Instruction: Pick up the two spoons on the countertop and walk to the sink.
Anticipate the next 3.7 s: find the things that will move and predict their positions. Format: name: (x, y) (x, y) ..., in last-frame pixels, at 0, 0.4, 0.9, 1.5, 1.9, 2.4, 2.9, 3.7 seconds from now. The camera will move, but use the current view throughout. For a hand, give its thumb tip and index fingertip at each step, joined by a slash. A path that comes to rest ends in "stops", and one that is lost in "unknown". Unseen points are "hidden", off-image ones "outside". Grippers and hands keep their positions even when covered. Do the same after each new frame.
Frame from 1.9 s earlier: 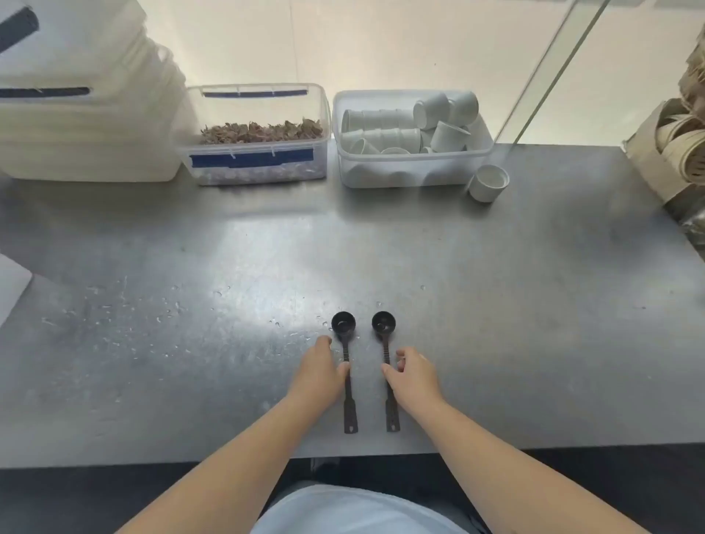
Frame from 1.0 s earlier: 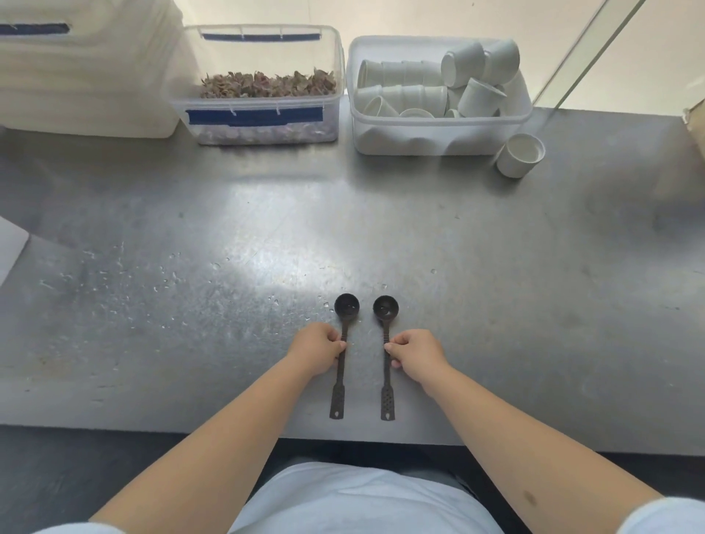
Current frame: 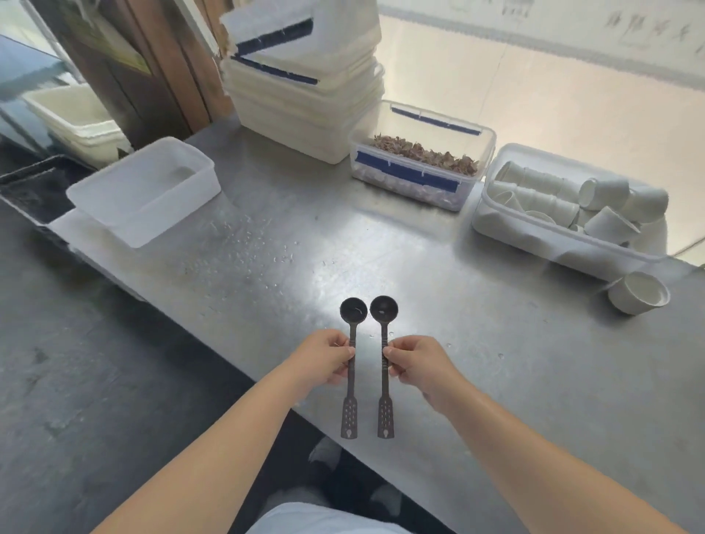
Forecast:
dark brown long-handled measuring spoon: (351, 366) (235, 404) outside outside outside hidden hidden hidden
dark brown long-handled measuring spoon: (384, 366) (272, 390) outside outside outside hidden hidden hidden
left hand: (352, 350)/(351, 355) (237, 379)/(235, 385) outside outside outside unknown
right hand: (384, 352)/(382, 359) (276, 368)/(275, 378) outside outside outside unknown

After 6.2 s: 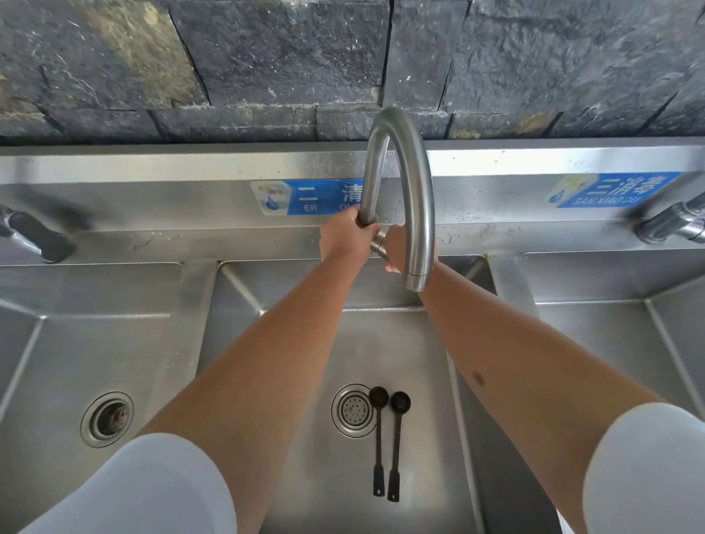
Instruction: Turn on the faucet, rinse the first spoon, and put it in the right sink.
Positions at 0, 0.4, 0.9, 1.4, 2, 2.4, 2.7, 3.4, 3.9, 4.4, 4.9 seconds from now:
dark brown long-handled measuring spoon: (397, 446) (397, 446) (397, 446) (399, 443) (414, 457) (441, 494) (459, 491) (473, 456) (441, 408) (388, 387) (398, 391)
left hand: (376, 225)/(373, 213) (370, 223)/(371, 214) (367, 266)/(342, 254) (391, 417)/(391, 420) (390, 424)/(394, 416) (399, 419)/(408, 399) (407, 394)/(413, 402) (394, 387)/(402, 347) (356, 369)/(347, 325) (303, 359)/(285, 315) (306, 364)/(300, 327)
right hand: (390, 227)/(390, 233) (392, 231)/(394, 238) (384, 257)/(390, 277) (403, 419)/(403, 418) (414, 447)/(411, 446) (428, 470)/(424, 474) (455, 489)/(436, 486) (480, 458)/(476, 467) (464, 396)/(469, 398) (419, 366)/(420, 359) (445, 364)/(439, 356)

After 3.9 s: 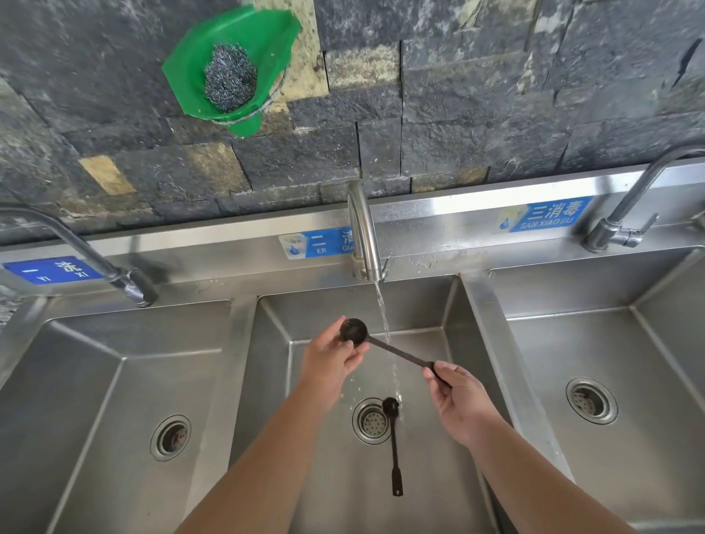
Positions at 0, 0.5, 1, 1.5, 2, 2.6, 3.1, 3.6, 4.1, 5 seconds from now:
dark brown long-handled measuring spoon: (399, 352) (361, 335) (364, 333) (439, 342) (443, 358) (375, 326) (308, 331) (405, 333) (425, 385) (628, 404)
left hand: (352, 347)/(346, 320) (315, 338)/(303, 311) (318, 342)/(313, 318) (384, 329)/(387, 314) (388, 328)/(390, 317) (321, 318)/(320, 300) (254, 339)/(251, 321) (363, 313)/(363, 308) (415, 364)/(422, 364) (617, 410)/(629, 398)
right hand: (434, 366)/(436, 367) (398, 346)/(398, 340) (413, 339)/(408, 333) (490, 362)/(482, 348) (487, 392)/(488, 370) (429, 341)/(434, 328) (369, 331)/(375, 319) (460, 343)/(457, 344) (480, 449)/(449, 432) (621, 432)/(619, 431)

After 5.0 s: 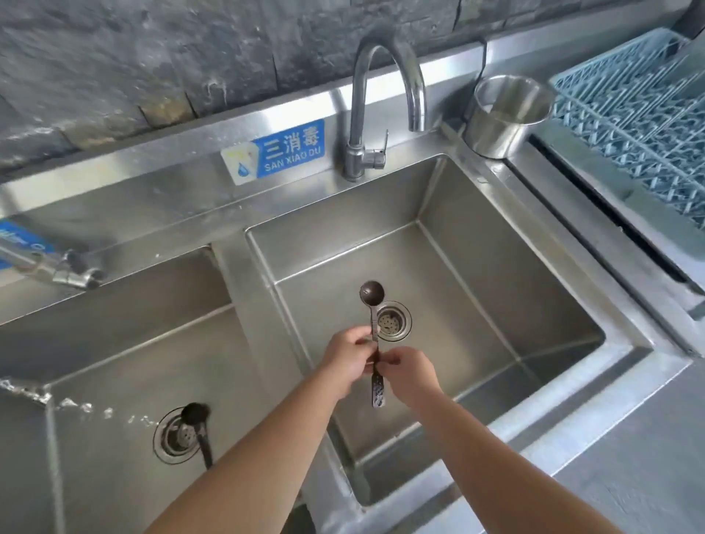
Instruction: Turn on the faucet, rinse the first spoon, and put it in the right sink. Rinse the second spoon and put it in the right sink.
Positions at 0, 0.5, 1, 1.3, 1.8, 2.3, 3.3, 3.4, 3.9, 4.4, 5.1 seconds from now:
dark brown long-handled measuring spoon: (206, 451) (206, 451) (206, 451) (206, 451) (206, 451) (209, 449) (168, 465) (171, 454) (173, 421) (97, 392) outside
dark brown long-handled measuring spoon: (374, 344) (391, 376) (389, 376) (369, 386) stops
left hand: (374, 348)/(384, 332) (390, 382)/(394, 375) (386, 362)/(375, 355) (346, 339)/(336, 306) (157, 463)/(161, 427) (200, 448)/(201, 436) (125, 446)/(121, 442) (112, 425)/(112, 412) (84, 410)/(88, 387) outside outside
right hand: (379, 368)/(375, 370) (393, 379)/(395, 379) (396, 367)/(396, 369) (348, 347)/(365, 310) (170, 460)/(170, 429) (201, 459)/(204, 459) (153, 471)/(138, 484) (150, 465)/(132, 474) (194, 457)/(181, 462) (150, 413)/(138, 411) (56, 401)/(38, 397)

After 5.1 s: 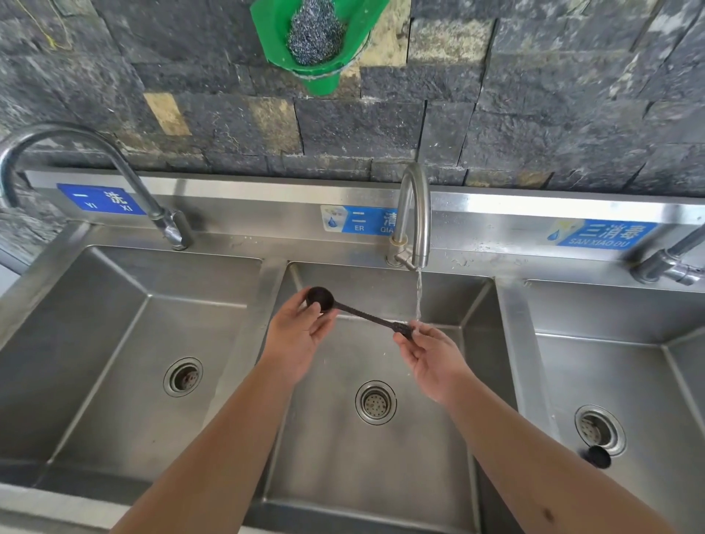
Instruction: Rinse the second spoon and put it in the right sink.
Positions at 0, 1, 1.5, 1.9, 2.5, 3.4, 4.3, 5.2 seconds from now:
dark brown long-handled measuring spoon: (363, 315) (456, 343) (441, 347) (422, 327) (364, 306) (450, 368) (588, 433) (562, 467)
left hand: (320, 309)/(316, 290) (410, 317)/(415, 312) (410, 309)/(420, 308) (391, 291)/(397, 291) (321, 286)/(327, 286) (428, 340)/(426, 334) (591, 428)/(605, 417) (559, 462)/(564, 465)
right hand: (409, 335)/(409, 327) (498, 379)/(502, 362) (470, 409)/(470, 392) (455, 380)/(468, 366) (405, 334)/(411, 323) (486, 415)/(478, 411) (584, 465)/(586, 455) (570, 481)/(559, 478)

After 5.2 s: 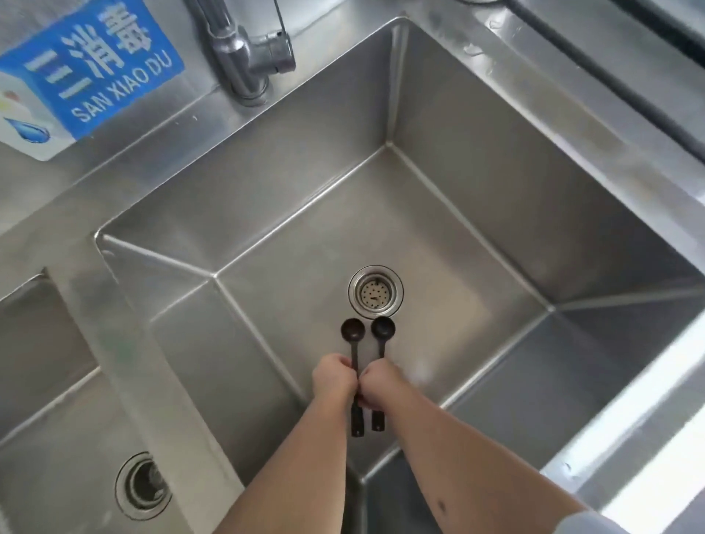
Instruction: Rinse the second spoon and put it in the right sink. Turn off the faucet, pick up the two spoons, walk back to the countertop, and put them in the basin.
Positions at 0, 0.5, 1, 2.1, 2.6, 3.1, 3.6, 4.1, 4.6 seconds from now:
left hand: (349, 376)/(357, 369) (352, 359)/(334, 346) (25, 466)/outside outside outside outside outside outside/(268, 461) (364, 390)/(356, 378)
right hand: (365, 388)/(358, 390) (361, 369)/(357, 373) (68, 471)/(66, 371) unknown

